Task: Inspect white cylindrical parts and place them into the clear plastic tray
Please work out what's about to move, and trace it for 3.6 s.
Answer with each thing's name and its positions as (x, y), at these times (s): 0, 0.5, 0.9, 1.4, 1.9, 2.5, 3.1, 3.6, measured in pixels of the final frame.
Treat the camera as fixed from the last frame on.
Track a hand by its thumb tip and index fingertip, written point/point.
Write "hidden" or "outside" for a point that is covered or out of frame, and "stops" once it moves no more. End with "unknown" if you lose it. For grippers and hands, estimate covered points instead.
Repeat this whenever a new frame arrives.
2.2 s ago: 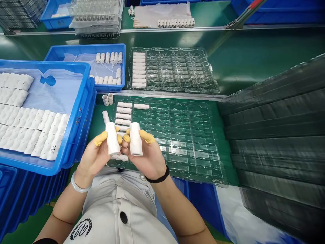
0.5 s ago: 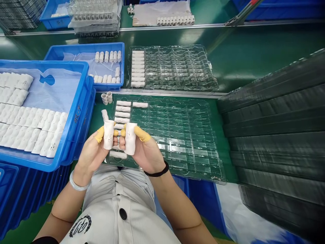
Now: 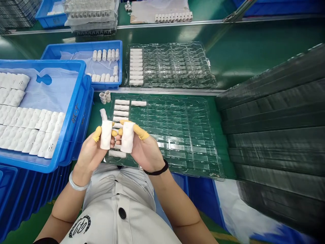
white cylindrical part: (106, 135) (107, 135) (108, 135) (107, 135) (107, 135) (116, 131) (125, 122) (141, 115)
white cylindrical part: (127, 137) (128, 136) (130, 137) (127, 136) (129, 136) (136, 129) (136, 108) (141, 108)
left hand: (102, 124)/(114, 127) (104, 125)/(113, 132) (108, 125)/(116, 130) (103, 123)/(117, 126) (104, 125)/(115, 128) (114, 124)/(123, 124) (126, 124)/(127, 117) (139, 116)/(146, 115)
right hand: (130, 123)/(122, 122) (133, 122)/(119, 120) (130, 125)/(126, 129) (132, 123)/(119, 121) (129, 125)/(124, 123) (133, 129)/(128, 123) (140, 111)/(132, 104) (152, 106)/(144, 102)

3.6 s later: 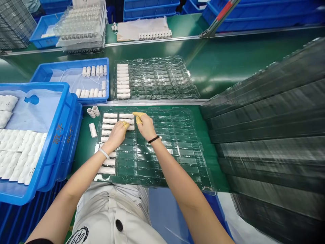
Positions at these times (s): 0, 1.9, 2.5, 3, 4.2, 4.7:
white cylindrical part: hidden (16, 161) (86, 161) (86, 162) (97, 152) (96, 158)
white cylindrical part: hidden (40, 161) (101, 161) (98, 165) (114, 154) (115, 159)
left hand: (126, 128)/(133, 128) (32, 165)/(36, 148) (90, 167)/(91, 156) (89, 165)/(86, 153) (91, 145)/(97, 148) (92, 147)/(99, 150)
right hand: (138, 119)/(131, 115) (96, 156)/(90, 151) (95, 166)/(97, 156) (94, 165)/(90, 156) (113, 141)/(109, 151) (114, 140)/(106, 154)

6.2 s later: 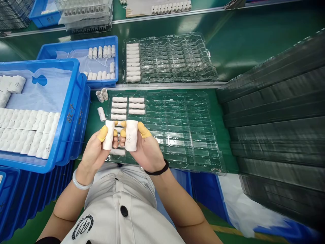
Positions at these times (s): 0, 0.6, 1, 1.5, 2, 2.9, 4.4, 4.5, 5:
white cylindrical part: (108, 135) (109, 135) (109, 134) (109, 134) (109, 134) (109, 134) (116, 132) (118, 131) (123, 125)
white cylindrical part: (132, 136) (131, 139) (130, 138) (128, 134) (129, 135) (129, 134) (135, 132) (137, 130) (133, 117)
left hand: (110, 124)/(117, 132) (107, 123)/(115, 125) (105, 122)/(115, 122) (103, 122)/(116, 126) (105, 122)/(117, 127) (106, 121)/(116, 130) (115, 122)/(123, 125) (117, 124)/(122, 124) (123, 128)/(124, 120)
right hand: (136, 116)/(122, 126) (131, 123)/(124, 131) (132, 120)/(123, 127) (133, 122)/(122, 122) (133, 122)/(122, 122) (132, 121)/(119, 123) (135, 126)/(130, 124) (138, 126)/(133, 122) (139, 120)/(130, 115)

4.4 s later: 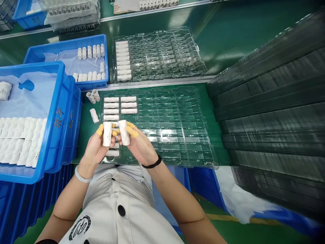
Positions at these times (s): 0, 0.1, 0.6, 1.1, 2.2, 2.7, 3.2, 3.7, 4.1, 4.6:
white cylindrical part: (107, 134) (109, 132) (115, 126) (131, 124) stops
white cylindrical part: (124, 133) (128, 131) (126, 117) (129, 117) stops
white cylindrical part: hidden hidden hidden hidden hidden outside (94, 142) (101, 143) (99, 143) (99, 145)
white cylindrical part: hidden hidden hidden hidden hidden outside (104, 147) (112, 147) (111, 145) (115, 145)
left hand: (106, 124)/(114, 127) (108, 126)/(113, 126) (116, 129)/(117, 121) (123, 130)/(129, 124) unknown
right hand: (125, 127)/(121, 125) (128, 127)/(124, 123) (132, 119)/(123, 115) (138, 122)/(133, 118) (130, 133)/(124, 130) (113, 135)/(108, 132) (102, 146)/(101, 141) (107, 146)/(103, 138) (107, 145)/(103, 137) (116, 130)/(110, 137)

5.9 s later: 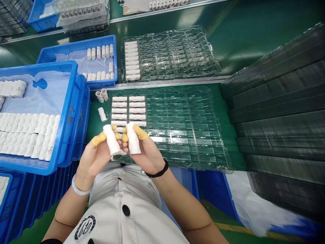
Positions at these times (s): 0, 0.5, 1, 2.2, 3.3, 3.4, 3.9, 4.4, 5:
left hand: (108, 133)/(114, 129) (105, 125)/(118, 129) (107, 125)/(116, 128) (106, 124)/(117, 131) (106, 125)/(115, 128) (107, 125)/(114, 128) (106, 125)/(116, 127) stops
right hand: (130, 123)/(123, 131) (133, 123)/(123, 131) (132, 127)/(126, 131) (132, 123)/(123, 128) (132, 123)/(122, 126) (132, 122)/(122, 125) (134, 125)/(127, 130) (133, 124)/(126, 122) (134, 123)/(126, 126)

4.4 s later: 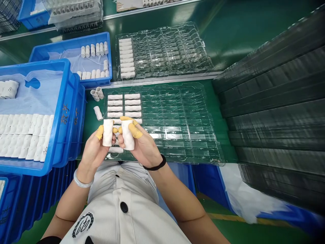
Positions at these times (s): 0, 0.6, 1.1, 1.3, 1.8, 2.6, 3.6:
white cylindrical part: (108, 133) (108, 132) (107, 131) (108, 132) (107, 131) (112, 132) (134, 134)
white cylindrical part: (128, 135) (129, 133) (127, 132) (127, 134) (125, 133) (140, 124) (134, 127)
left hand: (104, 123)/(113, 128) (104, 122)/(114, 127) (102, 123)/(115, 128) (104, 122)/(115, 130) (103, 122)/(117, 126) (108, 124)/(117, 126) (123, 148)/(133, 140)
right hand: (128, 122)/(121, 119) (128, 120)/(120, 123) (131, 117)/(120, 119) (129, 120)/(121, 122) (126, 127)/(122, 121) (137, 123)/(134, 116) (141, 127)/(136, 124)

